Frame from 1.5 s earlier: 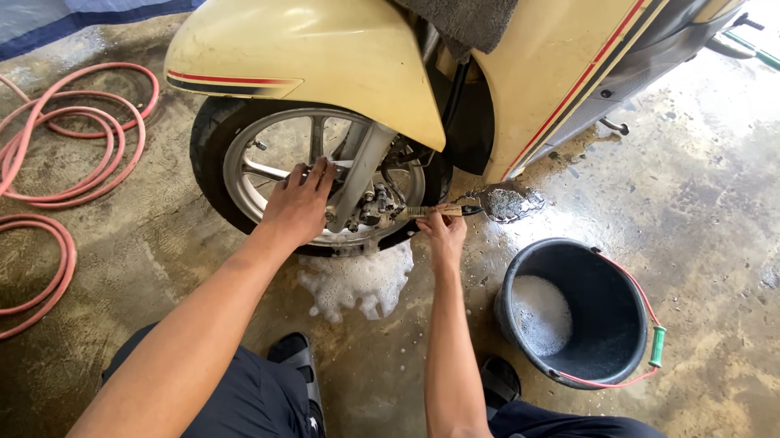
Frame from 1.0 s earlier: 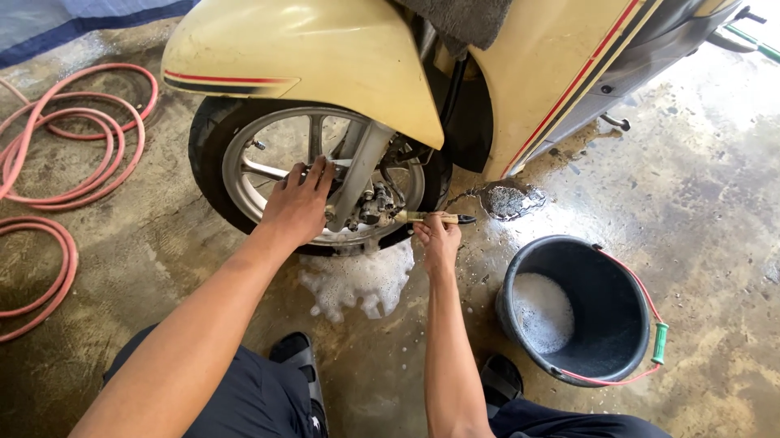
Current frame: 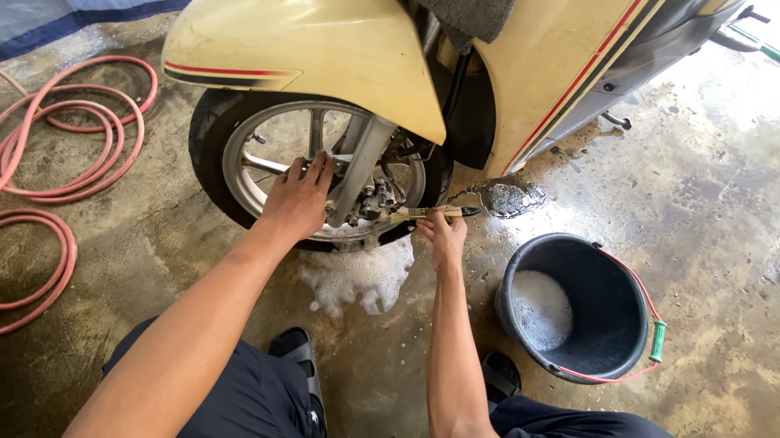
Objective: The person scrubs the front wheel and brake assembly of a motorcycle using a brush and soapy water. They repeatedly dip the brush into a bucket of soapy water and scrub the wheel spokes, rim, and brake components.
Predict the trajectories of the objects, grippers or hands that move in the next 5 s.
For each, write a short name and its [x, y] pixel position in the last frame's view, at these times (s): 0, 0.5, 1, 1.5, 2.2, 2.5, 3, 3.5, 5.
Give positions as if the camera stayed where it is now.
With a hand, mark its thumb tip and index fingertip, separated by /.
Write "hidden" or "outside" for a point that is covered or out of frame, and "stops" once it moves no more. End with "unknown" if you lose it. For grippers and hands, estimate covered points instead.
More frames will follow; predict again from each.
wooden paintbrush with black tip: [431, 213] [427, 215] [428, 211] [428, 212] [433, 206] [433, 205] [435, 202] [435, 198] [437, 193]
right hand: [434, 211]/[438, 210] [432, 214]/[437, 213] [431, 209]/[435, 207] [429, 210]/[433, 209] [430, 204]/[434, 204] [430, 203]/[431, 204] [430, 200]/[432, 199] [429, 195]/[432, 195] [429, 192]/[432, 190]

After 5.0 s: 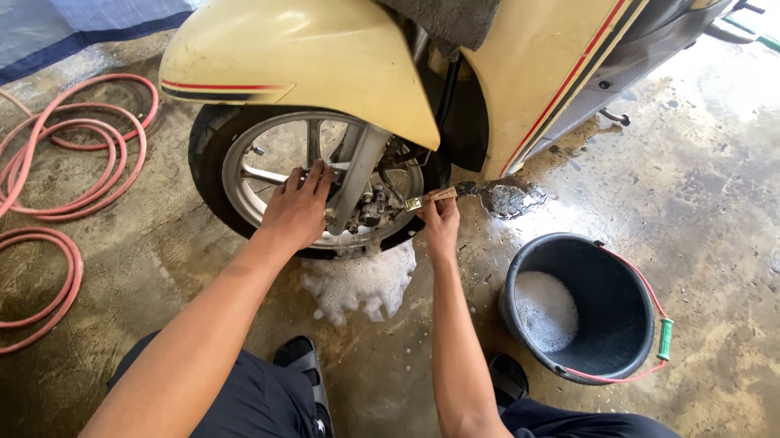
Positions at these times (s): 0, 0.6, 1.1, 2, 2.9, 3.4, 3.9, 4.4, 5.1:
wooden paintbrush with black tip: [434, 197] [434, 200] [430, 208] [432, 207] [421, 229] [417, 236] [410, 240] stops
right hand: [426, 197]/[430, 194] [428, 201]/[432, 198] [430, 203]/[432, 204] [433, 203]/[435, 203] [422, 221]/[423, 223] [415, 228]/[414, 225] [411, 233]/[409, 226] [409, 232]/[407, 226] [404, 235]/[402, 226]

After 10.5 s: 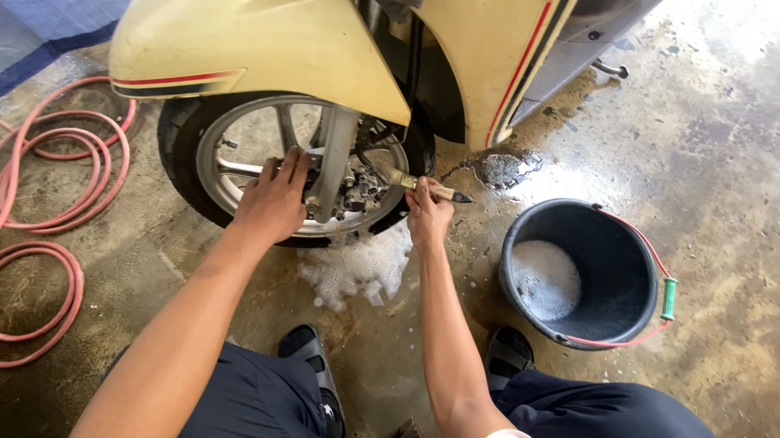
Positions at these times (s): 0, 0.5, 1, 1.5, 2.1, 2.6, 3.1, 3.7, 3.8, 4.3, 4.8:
right hand: [424, 178]/[423, 182] [396, 184]/[397, 179] [401, 189]/[403, 185] [409, 181]/[409, 181] [415, 185]/[415, 187] stops

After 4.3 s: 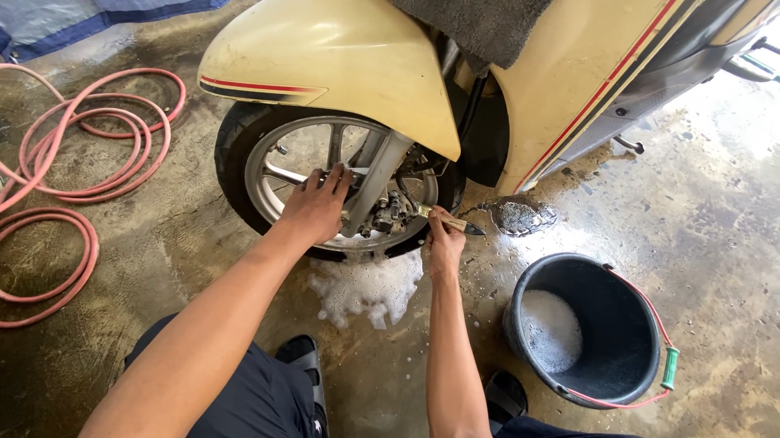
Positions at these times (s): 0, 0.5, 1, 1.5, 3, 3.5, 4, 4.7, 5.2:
wooden paintbrush with black tip: [446, 220] [447, 221] [449, 224] [450, 224] [533, 321] [606, 274] [489, 219] [460, 217] [450, 213]
left hand: [335, 217]/[346, 174] [336, 216]/[346, 174] [335, 215]/[346, 174] [335, 219]/[347, 177] [488, 292]/[506, 270] [443, 252]/[464, 224] [391, 230]/[412, 198] [333, 232]/[340, 188] [325, 229]/[335, 175]
right hand: [433, 213]/[434, 211] [436, 213]/[437, 213] [440, 216]/[439, 217] [439, 219]/[438, 216] [527, 320]/[532, 326] [611, 272]/[604, 262] [490, 217]/[487, 206] [460, 212]/[464, 210] [453, 207]/[454, 209]

